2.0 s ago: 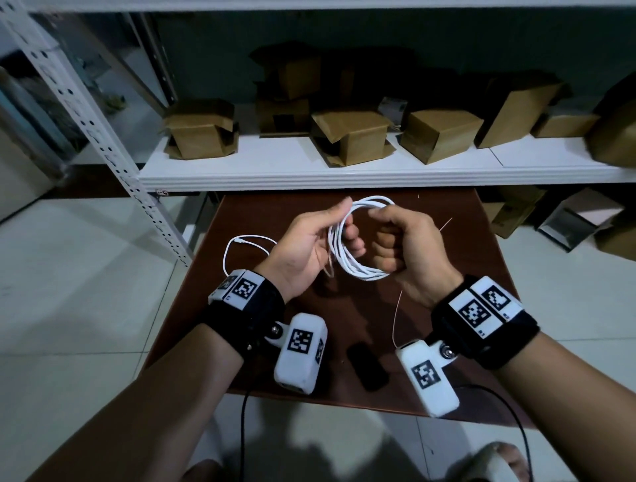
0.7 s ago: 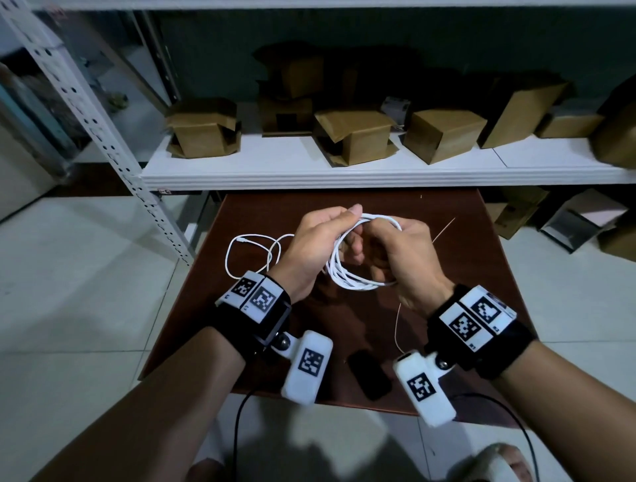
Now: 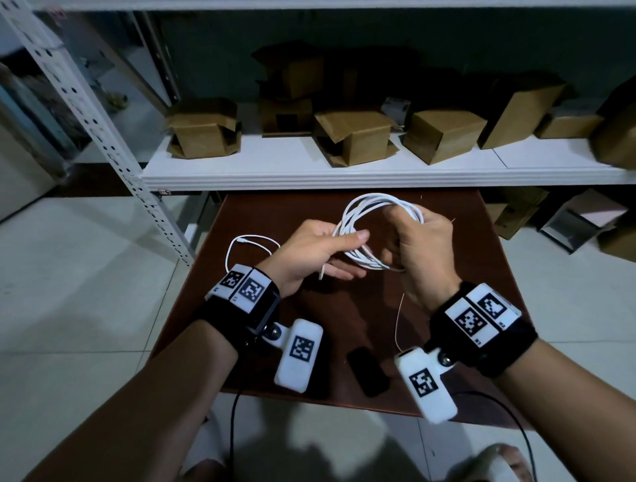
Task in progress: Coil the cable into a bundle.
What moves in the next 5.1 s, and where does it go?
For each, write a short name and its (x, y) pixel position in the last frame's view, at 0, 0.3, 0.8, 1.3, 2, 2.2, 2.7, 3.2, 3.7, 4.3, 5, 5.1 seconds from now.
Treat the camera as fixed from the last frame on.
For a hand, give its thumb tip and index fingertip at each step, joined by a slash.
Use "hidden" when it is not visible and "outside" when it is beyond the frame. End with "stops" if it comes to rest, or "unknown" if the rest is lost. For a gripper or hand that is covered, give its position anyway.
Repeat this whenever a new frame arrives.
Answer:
white cable: (372, 231) (374, 228) (380, 225) (361, 270) (359, 265) (358, 269) (360, 275) (355, 249) (352, 243) (358, 226) (351, 229) (352, 231)
left hand: (367, 236)/(366, 250) (362, 222)/(367, 237) (348, 201)/(358, 225) (359, 230)/(362, 252) (351, 202)/(365, 238) (342, 200)/(358, 227) (363, 214)/(363, 232) (346, 238)/(341, 240) (343, 229)/(338, 231) (342, 213)/(343, 219) (330, 215)/(320, 221) (334, 214)/(323, 224)
right hand: (385, 213)/(393, 222) (389, 211)/(391, 215) (391, 211)/(395, 217) (368, 244)/(380, 255) (365, 222)/(365, 242) (360, 226)/(352, 259) (366, 226)/(379, 254) (378, 213)/(382, 237) (369, 220)/(367, 234) (366, 240)/(363, 242) (381, 241)/(379, 245) (382, 245)/(380, 249)

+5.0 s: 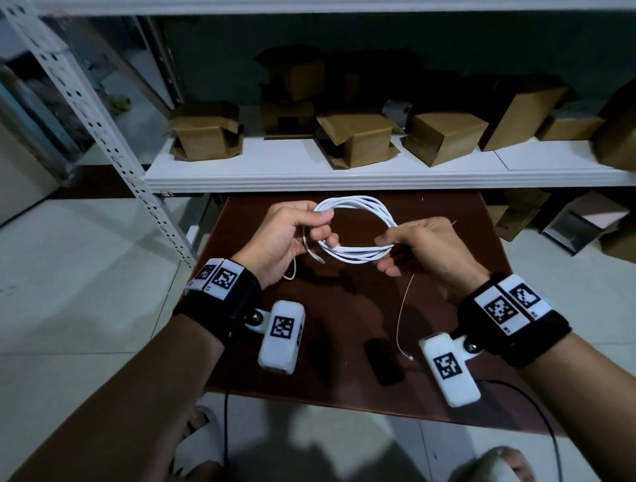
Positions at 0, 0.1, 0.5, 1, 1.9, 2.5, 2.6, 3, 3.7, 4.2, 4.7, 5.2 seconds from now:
white cable: (352, 231) (353, 233) (355, 241) (363, 290) (372, 251) (362, 238) (359, 242) (356, 248) (366, 281) (373, 252) (381, 242) (381, 233)
left hand: (331, 218)/(321, 223) (335, 216)/(324, 226) (335, 209)/(332, 230) (370, 248)/(356, 270) (372, 250)/(367, 253) (340, 196)/(339, 226) (340, 198)/(340, 230) (342, 202)/(338, 232) (372, 224)/(359, 258) (365, 240)/(362, 242) (370, 244)/(379, 254) (348, 205)/(357, 229)
right hand: (382, 243)/(380, 247) (382, 247)/(380, 251) (367, 257)/(371, 252) (374, 273)/(368, 284) (394, 209)/(410, 235) (379, 215)/(381, 238) (367, 229)/(364, 242) (359, 236)/(367, 251) (371, 258)/(368, 264) (392, 230)/(413, 233) (406, 223)/(427, 233) (406, 218)/(424, 230)

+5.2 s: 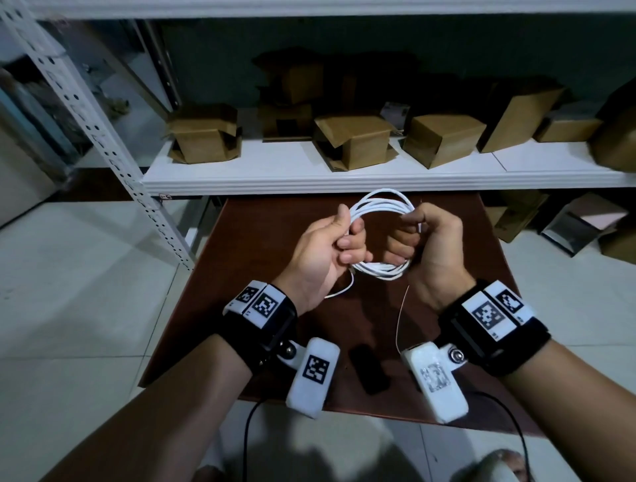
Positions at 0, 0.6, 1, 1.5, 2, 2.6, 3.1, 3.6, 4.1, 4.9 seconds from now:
white cable: (380, 236) (363, 248) (362, 281) (360, 281) (364, 253) (376, 241) (376, 237) (378, 227) (363, 238) (350, 247)
left hand: (347, 207)/(356, 231) (348, 207)/(343, 236) (369, 243)/(355, 268) (369, 226)/(355, 256) (354, 251)/(345, 249) (368, 259)/(367, 273) (364, 246)/(373, 259) (350, 211)/(354, 233) (341, 212)/(341, 236) (337, 207)/(315, 241)
right hand: (405, 220)/(423, 232) (374, 231)/(367, 229) (361, 272)/(361, 280) (360, 258)/(367, 259) (375, 234)/(402, 235) (396, 224)/(428, 231) (395, 222)/(423, 234) (396, 215)/(421, 231) (371, 242)/(378, 256) (375, 254)/(369, 257)

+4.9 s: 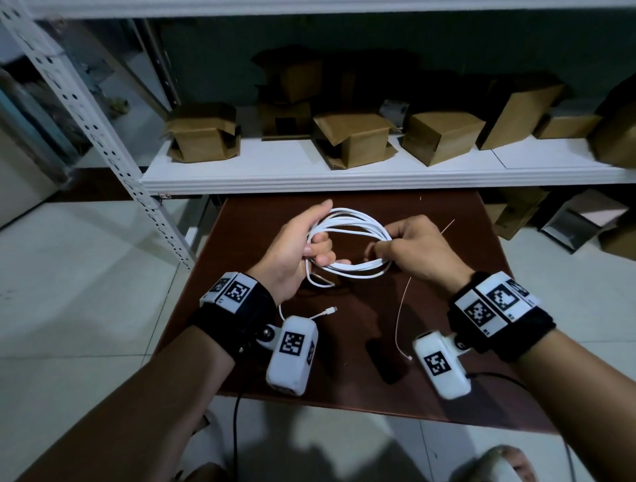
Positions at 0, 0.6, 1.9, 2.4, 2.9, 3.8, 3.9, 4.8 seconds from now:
white cable: (349, 244) (360, 252) (353, 251) (355, 255) (354, 250) (355, 251) (353, 252) (354, 281)
left hand: (335, 205)/(314, 239) (339, 218)/(318, 244) (348, 233)/(334, 236) (351, 228)/(327, 244) (334, 211)/(318, 237) (336, 213)/(329, 240) (336, 213)/(329, 241) (354, 224)/(344, 246)
right hand: (373, 251)/(368, 254) (385, 263)/(369, 241) (358, 238)/(376, 241) (362, 226)/(384, 247) (375, 213)/(364, 240) (356, 221)/(358, 229) (358, 224)/(353, 235) (354, 232)/(364, 251)

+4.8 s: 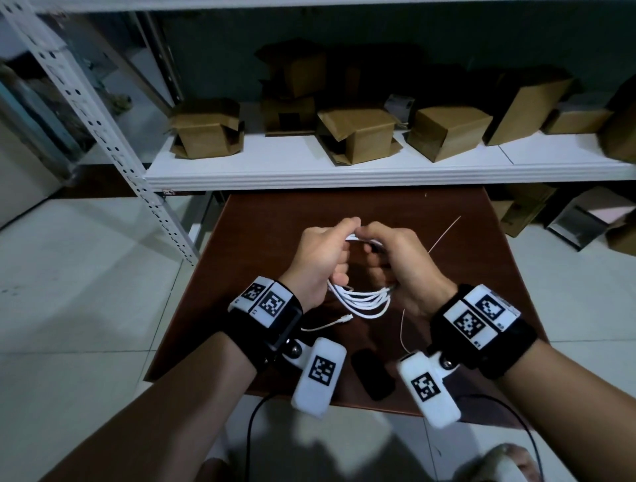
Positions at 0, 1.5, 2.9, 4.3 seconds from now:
white cable: (360, 278) (363, 274) (359, 259) (363, 255)
left hand: (360, 221)/(350, 242) (371, 223)/(353, 256) (369, 213)/(335, 248) (369, 205)/(346, 239)
right hand: (360, 229)/(370, 248) (367, 259)/(373, 254) (365, 248)/(367, 258) (364, 248)/(362, 246)

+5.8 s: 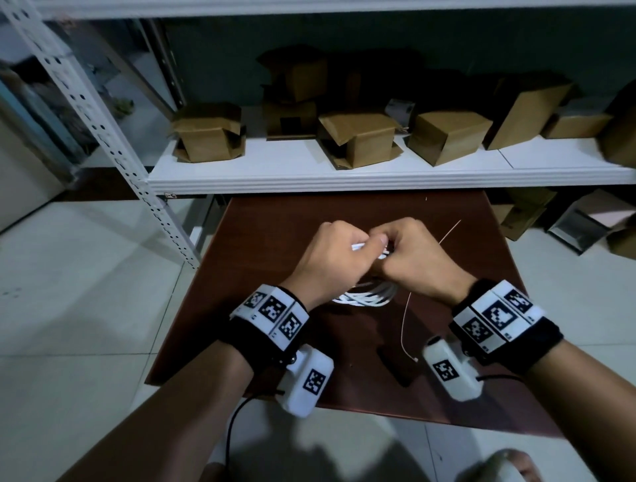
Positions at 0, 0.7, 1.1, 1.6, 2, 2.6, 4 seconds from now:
white cable: (367, 278) (381, 241) (385, 238) (381, 236) (375, 257) (380, 277) (395, 228)
left hand: (382, 236)/(347, 263) (379, 219)/(371, 238) (387, 243)/(381, 241) (364, 218)/(361, 232) (365, 230)/(362, 242) (382, 243)/(370, 256) (356, 248)/(347, 232)
right hand: (376, 262)/(376, 267) (389, 236)/(385, 223) (398, 231)/(412, 222) (386, 235)/(392, 227) (372, 252)/(378, 249) (378, 270)/(369, 266) (407, 222)/(405, 206)

